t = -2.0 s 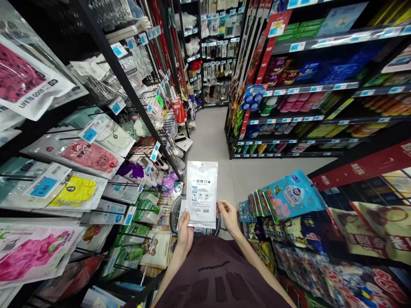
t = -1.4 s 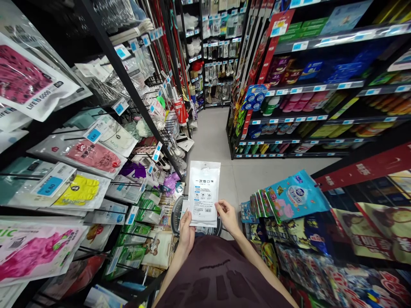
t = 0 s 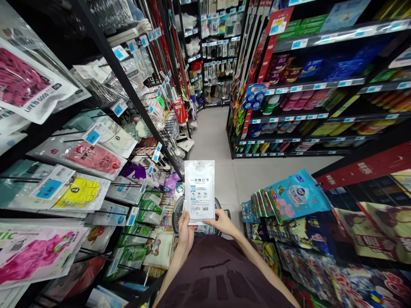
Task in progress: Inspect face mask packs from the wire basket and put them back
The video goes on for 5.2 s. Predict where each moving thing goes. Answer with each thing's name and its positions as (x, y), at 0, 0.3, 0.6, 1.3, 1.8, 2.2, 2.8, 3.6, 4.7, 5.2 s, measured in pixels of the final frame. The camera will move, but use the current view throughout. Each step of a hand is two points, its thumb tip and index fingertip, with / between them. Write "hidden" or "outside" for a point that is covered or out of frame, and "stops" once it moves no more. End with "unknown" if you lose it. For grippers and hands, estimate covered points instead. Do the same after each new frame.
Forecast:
white pack of blue disposable masks: (200, 192) (201, 191) (201, 190) (202, 189) (203, 190) (202, 191) (204, 192) (204, 193) (209, 192) (208, 191)
left hand: (188, 211)/(190, 204) (201, 217)/(197, 206) (203, 216)/(200, 209) (200, 212)/(199, 208) (197, 212)/(197, 206) (195, 211)/(196, 206) (197, 212)/(197, 208) (198, 213)/(197, 210) (199, 212)/(195, 200) (203, 216)/(201, 197)
right hand: (204, 221)/(201, 214) (205, 218)/(203, 210) (206, 216)/(204, 210) (207, 215)/(205, 210) (207, 216)/(207, 216) (206, 216)/(204, 210) (208, 215)/(205, 210) (209, 214)/(208, 212) (221, 200)/(212, 200) (217, 199)/(208, 195)

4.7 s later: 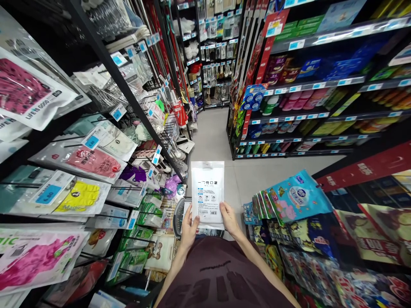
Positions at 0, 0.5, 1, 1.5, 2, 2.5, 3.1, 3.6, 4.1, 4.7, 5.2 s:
white pack of blue disposable masks: (208, 194) (208, 193) (194, 192) (203, 194) (205, 192) (207, 192) (210, 195) (212, 196) (211, 196) (213, 193) (214, 194)
left hand: (198, 215)/(194, 203) (203, 219)/(200, 200) (200, 213)/(197, 205) (204, 216)/(200, 203) (188, 206)/(189, 201) (192, 206)/(194, 202) (195, 209)/(195, 203) (198, 209)/(197, 203) (197, 208)/(197, 202) (198, 209)/(197, 204) (199, 211)/(195, 202)
right hand: (220, 203)/(212, 203) (216, 202)/(207, 198) (209, 204)/(206, 206) (213, 202)/(213, 200) (214, 201)/(214, 201) (219, 199)/(217, 199) (222, 200)/(219, 200) (224, 201)/(222, 201) (223, 201)/(221, 201) (222, 201)/(216, 203) (224, 201)/(218, 209)

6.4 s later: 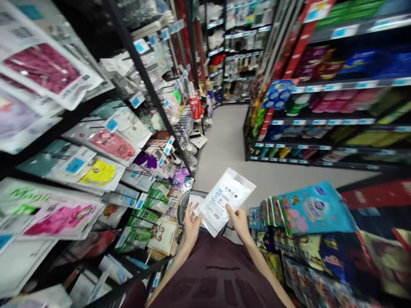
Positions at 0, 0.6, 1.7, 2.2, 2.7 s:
white pack of blue disposable masks: (225, 201) (190, 215) (179, 226) (166, 219) (150, 211)
left hand: (201, 214)/(194, 202) (192, 217)/(193, 210) (155, 217)/(159, 215) (152, 214)/(153, 214) (142, 211)/(142, 210)
right hand: (226, 205)/(223, 205) (197, 234)/(198, 224) (189, 221)/(190, 212) (188, 217)/(192, 211) (189, 218)/(192, 213)

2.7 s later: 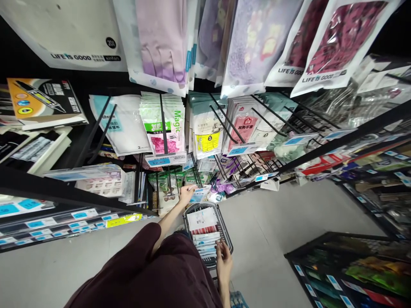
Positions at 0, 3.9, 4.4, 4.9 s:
white pack of blue disposable masks: (200, 195) hidden hidden (195, 161)

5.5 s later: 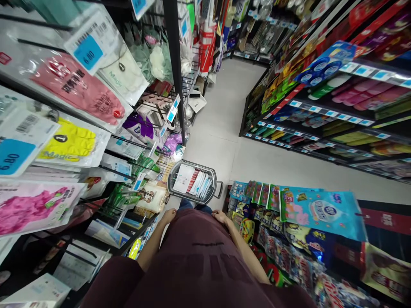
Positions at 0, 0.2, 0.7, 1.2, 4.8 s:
left hand: (179, 212)/(177, 212) (178, 213)/(177, 213) (180, 208)/(179, 209) (188, 198)/(188, 196) unknown

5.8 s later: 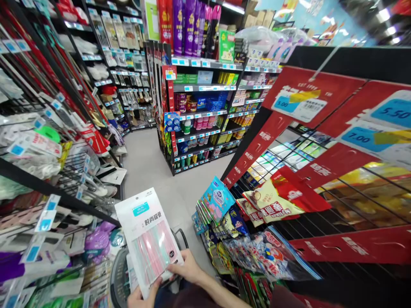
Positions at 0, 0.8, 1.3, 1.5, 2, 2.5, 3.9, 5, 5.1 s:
white pack with pink and green contents: (149, 241) (125, 270) (165, 253) (163, 258) (162, 249) (158, 269) (147, 227) (130, 222) (120, 226)
right hand: (168, 267)/(168, 269) (158, 295)/(161, 293) (180, 288)/(173, 266) (178, 296)/(169, 269) (164, 293)/(166, 277) (143, 307)/(152, 295) unknown

